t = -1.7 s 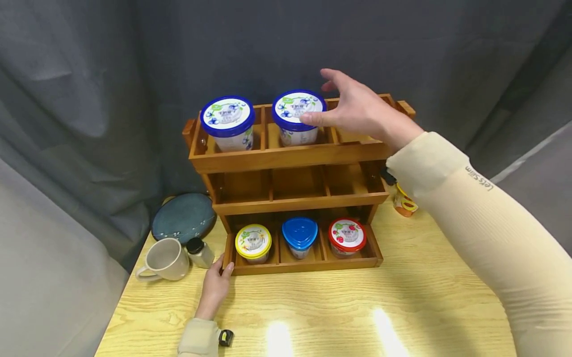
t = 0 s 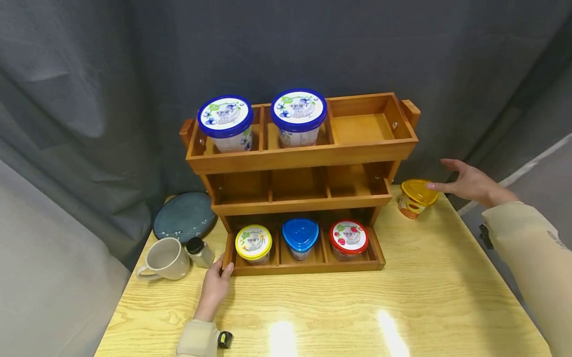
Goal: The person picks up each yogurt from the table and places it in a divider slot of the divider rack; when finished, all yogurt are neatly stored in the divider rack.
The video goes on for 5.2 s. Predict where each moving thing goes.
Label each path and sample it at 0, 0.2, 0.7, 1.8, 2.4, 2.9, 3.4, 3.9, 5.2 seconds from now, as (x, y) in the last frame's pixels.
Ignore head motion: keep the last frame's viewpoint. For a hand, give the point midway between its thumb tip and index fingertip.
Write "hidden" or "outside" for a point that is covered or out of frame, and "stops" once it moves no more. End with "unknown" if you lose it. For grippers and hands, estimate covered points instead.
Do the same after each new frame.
yellow-orange yogurt cup with amber lid: (416, 198) (416, 198) (415, 197) (427, 213) (435, 232) (438, 253) (447, 241) (454, 190) (380, 90)
right hand: (439, 172) (434, 181) (425, 187) (439, 207) (448, 226) (450, 245) (460, 234) (469, 186) (396, 77)

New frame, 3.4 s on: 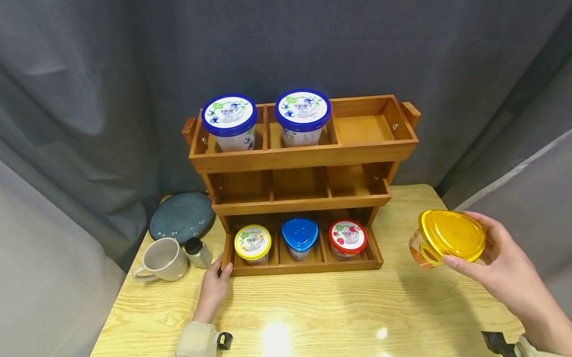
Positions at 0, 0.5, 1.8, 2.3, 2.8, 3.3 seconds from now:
yellow-orange yogurt cup with amber lid: (446, 239) (455, 189) (384, 92) (374, 104) stops
right hand: (458, 233) (469, 186) (399, 80) (387, 92) stops

